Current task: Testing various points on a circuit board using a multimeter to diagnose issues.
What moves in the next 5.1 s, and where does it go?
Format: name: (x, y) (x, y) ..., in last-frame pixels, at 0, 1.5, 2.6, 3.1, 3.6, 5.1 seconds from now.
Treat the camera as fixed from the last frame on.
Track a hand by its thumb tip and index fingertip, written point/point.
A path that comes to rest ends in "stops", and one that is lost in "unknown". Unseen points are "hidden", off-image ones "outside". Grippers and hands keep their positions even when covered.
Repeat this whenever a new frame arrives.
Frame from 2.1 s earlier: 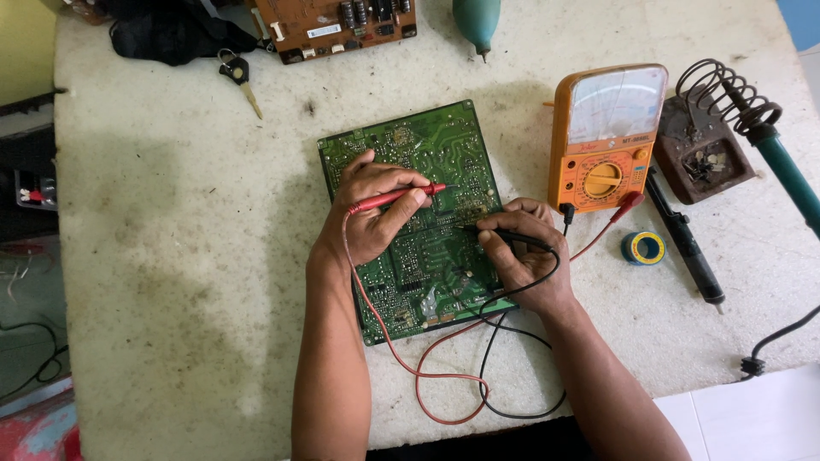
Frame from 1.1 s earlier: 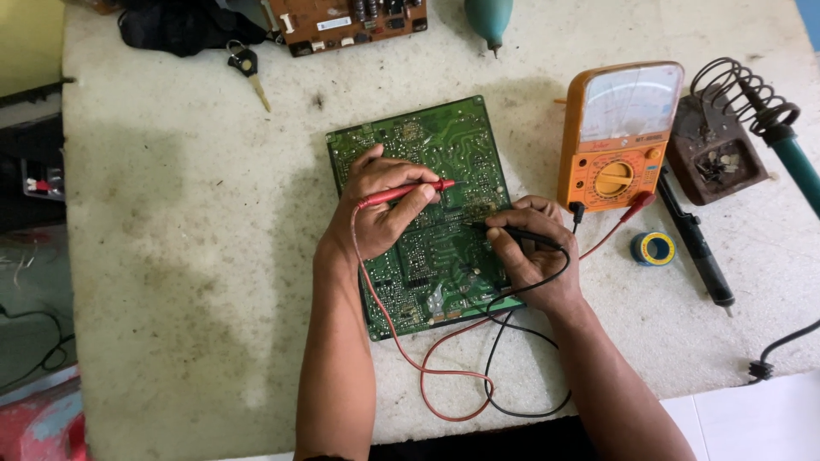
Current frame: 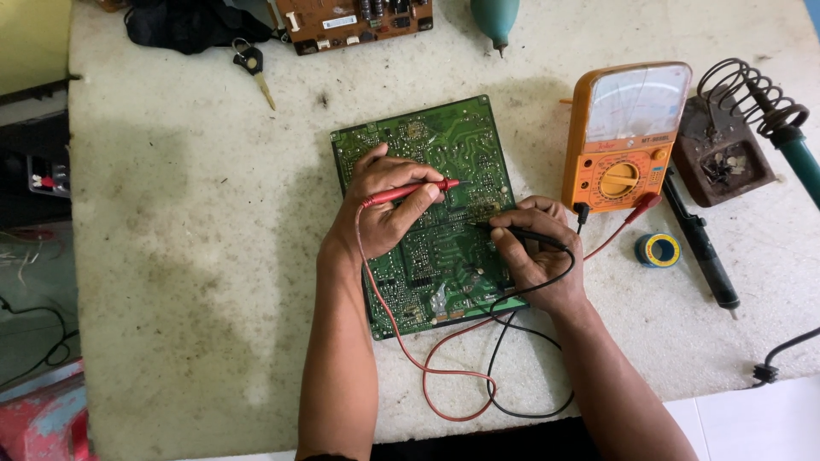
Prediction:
green circuit board: (430, 215) (430, 215) (430, 215) (430, 215) (433, 217) (437, 195)
red multimeter probe: (411, 191) (411, 189) (412, 190) (405, 186) (301, 184) (291, 182)
black multimeter probe: (523, 233) (527, 210) (526, 210) (542, 206) (547, 192) (570, 192)
left hand: (441, 186)/(445, 180) (440, 187)/(446, 180) (440, 188)/(446, 181) (437, 185)/(440, 175) (316, 160)/(319, 155) (345, 161)/(316, 148)
right hand: (495, 231)/(495, 223) (503, 203)/(504, 192) (503, 203)/(505, 192) (515, 196)/(514, 186) (521, 191)/(533, 165) (530, 202)/(556, 163)

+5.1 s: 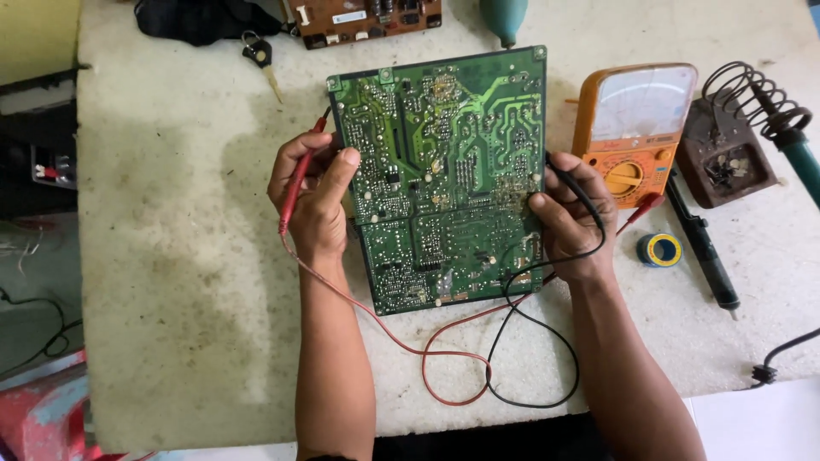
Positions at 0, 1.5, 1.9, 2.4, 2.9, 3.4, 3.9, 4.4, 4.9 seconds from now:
red multimeter probe: (300, 173) (302, 170) (304, 172) (307, 173) (315, 175) (376, 176) (338, 188) (414, 213) (357, 194)
black multimeter probe: (575, 190) (569, 189) (558, 188) (554, 190) (546, 195) (583, 202) (643, 229) (585, 237) (657, 236)
left hand: (354, 153)/(325, 140) (354, 150)/(328, 139) (352, 147)/(331, 137) (355, 148)/(335, 139) (359, 154)/(346, 143) (395, 170)/(393, 114) (373, 159)/(384, 144) (456, 209)/(455, 202) (391, 168)/(390, 152)
right hand: (535, 199)/(562, 160) (526, 203)/(555, 157) (519, 199)/(547, 159) (518, 199)/(542, 160) (513, 205)/(534, 163) (575, 199)/(568, 172) (608, 217)/(624, 202) (558, 232)/(549, 224) (646, 224)/(643, 209)

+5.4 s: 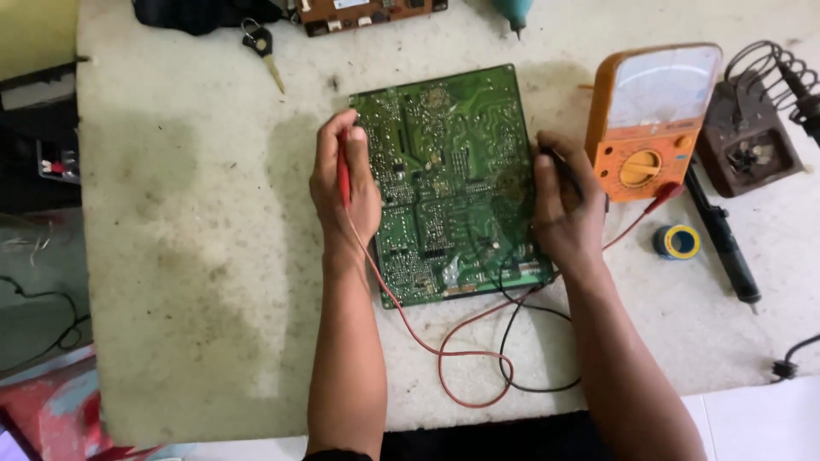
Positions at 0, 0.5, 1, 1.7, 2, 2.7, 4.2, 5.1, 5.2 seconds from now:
green circuit board: (450, 187) (448, 190) (453, 201) (454, 205) (455, 205) (445, 197) stops
red multimeter probe: (343, 172) (288, 186) (292, 190) (289, 195) (288, 197) (304, 183) (431, 180) stops
black multimeter probe: (566, 173) (597, 189) (603, 188) (607, 189) (610, 193) (574, 186) (555, 187) stops
left hand: (355, 127)/(353, 112) (332, 148)/(308, 146) (344, 173)/(295, 166) (348, 185)/(292, 173) (347, 189)/(290, 176) (351, 151)/(317, 144) (461, 163)/(463, 149) (458, 157)/(459, 142) (457, 158)/(458, 142)
right hand: (550, 155)/(546, 134) (548, 183)/(581, 156) (554, 182)/(589, 160) (560, 186)/(595, 164) (560, 188)/(597, 166) (533, 181)/(556, 153) (523, 182)/(532, 172) stops

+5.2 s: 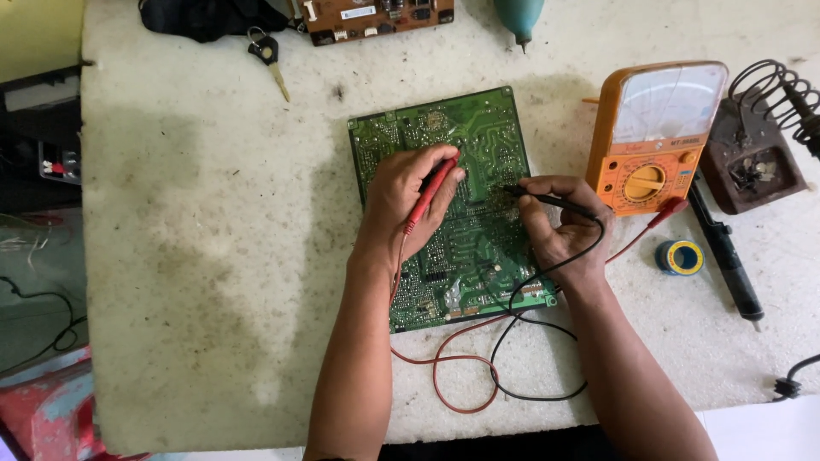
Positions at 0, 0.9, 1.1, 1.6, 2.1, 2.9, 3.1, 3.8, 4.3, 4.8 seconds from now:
red multimeter probe: (430, 191) (430, 191) (431, 191) (433, 191) (432, 190) (431, 190) (431, 189) (395, 181) (398, 187) (399, 186)
left hand: (459, 172)/(461, 156) (460, 172)/(460, 156) (464, 173)/(464, 154) (465, 173)/(467, 157) (464, 172)/(464, 158) (468, 173)/(466, 153) (465, 171)/(465, 153) (430, 158)/(432, 150) (432, 164)/(436, 165) (434, 163)/(436, 162)

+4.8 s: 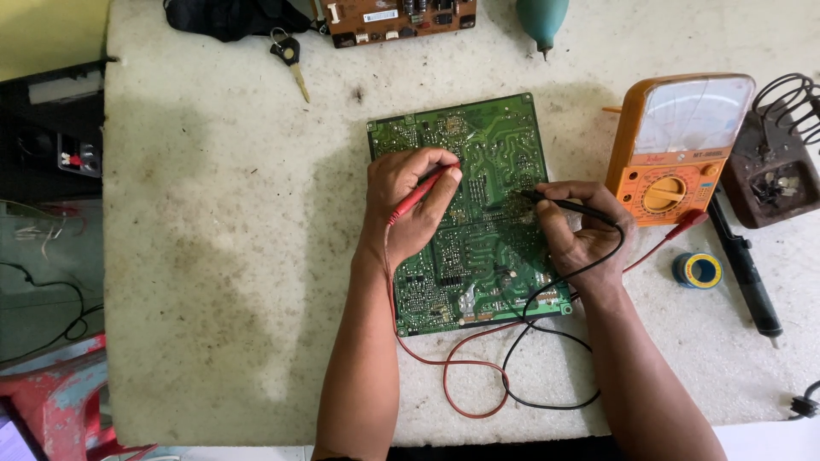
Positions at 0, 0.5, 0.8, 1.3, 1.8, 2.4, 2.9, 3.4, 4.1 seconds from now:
red multimeter probe: (420, 191) (421, 190) (420, 191) (421, 191) (421, 191) (420, 191) (411, 195) (415, 196) (407, 202)
left hand: (456, 169)/(458, 168) (458, 169)/(459, 168) (458, 169)/(460, 168) (459, 169)/(460, 169) (457, 169)/(458, 168) (457, 169)/(459, 166) (451, 174)/(455, 175) (451, 177)/(456, 178) (448, 186)/(453, 190)

